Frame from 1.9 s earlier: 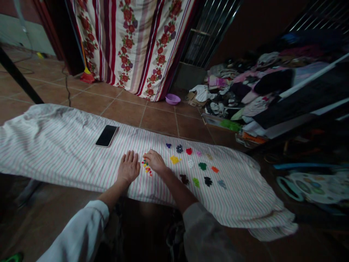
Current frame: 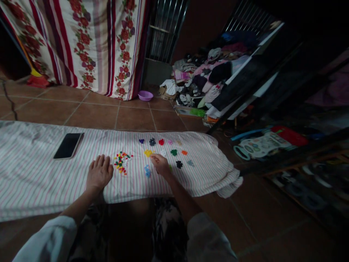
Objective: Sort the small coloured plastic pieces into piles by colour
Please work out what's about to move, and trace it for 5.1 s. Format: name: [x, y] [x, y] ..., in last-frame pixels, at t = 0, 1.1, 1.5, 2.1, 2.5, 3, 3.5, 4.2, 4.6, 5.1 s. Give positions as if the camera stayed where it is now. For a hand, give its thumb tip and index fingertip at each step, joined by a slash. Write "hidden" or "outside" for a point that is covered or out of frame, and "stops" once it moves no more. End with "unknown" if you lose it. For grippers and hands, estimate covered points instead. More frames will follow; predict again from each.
small orange plastic piece: [152, 156] [186, 150] [185, 150] [186, 150] hidden hidden hidden hidden hidden hidden
small orange plastic piece: hidden hidden hidden hidden hidden hidden [124, 173] [123, 170] [123, 170] [134, 162]
right hand: [152, 159]/[150, 158] [188, 152]/[185, 150] [188, 153]/[183, 150] [188, 151]/[185, 150] [172, 153]/[169, 150] [132, 174]/[128, 172] [125, 173]/[124, 170] [125, 173]/[123, 170] [126, 172]/[123, 170] [135, 165]/[132, 163]

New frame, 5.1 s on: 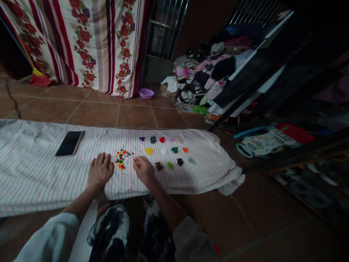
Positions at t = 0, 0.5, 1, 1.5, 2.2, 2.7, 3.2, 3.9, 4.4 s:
small orange plastic piece: [134, 159] [178, 150] [188, 148] [187, 148] [188, 149] hidden hidden hidden hidden
small red plastic piece: hidden hidden hidden hidden hidden hidden hidden [123, 166] [129, 161]
right hand: [136, 162]/[133, 161] [178, 151]/[177, 148] [190, 148]/[188, 147] [189, 148]/[185, 148] [190, 152]/[187, 148] [175, 148]/[172, 146] [131, 165]/[127, 165] [124, 169]/[121, 167] [133, 163]/[128, 162]

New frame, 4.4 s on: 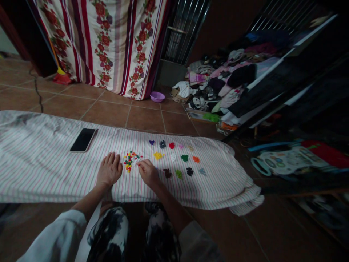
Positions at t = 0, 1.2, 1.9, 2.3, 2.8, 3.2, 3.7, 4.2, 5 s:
small red plastic piece: [138, 164] [175, 146] [175, 146] hidden hidden hidden hidden hidden hidden
small red plastic piece: hidden hidden hidden hidden hidden hidden [129, 167] [132, 166] [170, 149]
right hand: [141, 167]/[136, 166] [178, 150]/[174, 145] [178, 150]/[175, 146] [163, 151]/[160, 149] [132, 170]/[127, 170] [133, 169]/[128, 167] [131, 169]/[130, 169] [132, 168]/[131, 169] [170, 151]/[169, 149]

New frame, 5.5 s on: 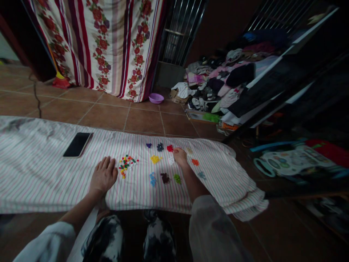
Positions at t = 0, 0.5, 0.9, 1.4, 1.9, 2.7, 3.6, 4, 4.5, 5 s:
small white plastic piece: hidden hidden hidden hidden [136, 164] [155, 159] [173, 158] [173, 158] hidden hidden
right hand: [175, 153]/[172, 151] [174, 153]/[171, 152] [173, 154]/[168, 151] [140, 164]/[136, 163] [138, 166]/[135, 165] [158, 163]/[154, 160] [175, 161]/[171, 157] [175, 161]/[171, 157] [157, 163]/[152, 161] [129, 170]/[131, 168]

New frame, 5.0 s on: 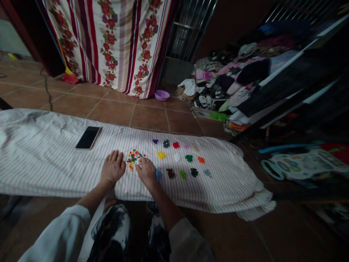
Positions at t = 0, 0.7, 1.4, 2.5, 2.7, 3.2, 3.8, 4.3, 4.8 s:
small white plastic piece: [137, 164] [139, 163] [180, 160] hidden hidden hidden hidden hidden hidden
small white plastic piece: hidden hidden hidden hidden hidden hidden [141, 159] [142, 158] [172, 157]
right hand: [137, 164]/[138, 162] [141, 166]/[139, 165] [182, 162]/[180, 161] [181, 159]/[179, 158] [166, 158]/[163, 157] [146, 158]/[141, 157] [144, 160]/[141, 160] [145, 162]/[141, 160] [174, 160]/[171, 157]

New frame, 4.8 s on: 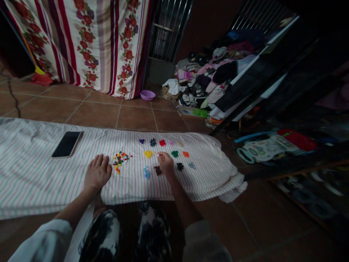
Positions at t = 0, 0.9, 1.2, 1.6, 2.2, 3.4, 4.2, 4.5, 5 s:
small white plastic piece: [158, 154] [167, 155] [167, 155] hidden hidden hidden hidden hidden hidden
left hand: [109, 165]/[108, 157] [109, 165]/[108, 157] [109, 165]/[108, 157] [109, 165]/[107, 157] [109, 164]/[108, 157] [122, 158]/[126, 151] [113, 180]/[108, 164] [116, 178]/[111, 165] [110, 174]/[110, 165]
right hand: [160, 157]/[157, 154] [170, 159]/[166, 155] [170, 159]/[166, 155] [164, 158]/[159, 155] [126, 163]/[126, 160] [132, 162]/[131, 156] [131, 162]/[125, 160] [133, 161]/[132, 152] [133, 162]/[132, 156]

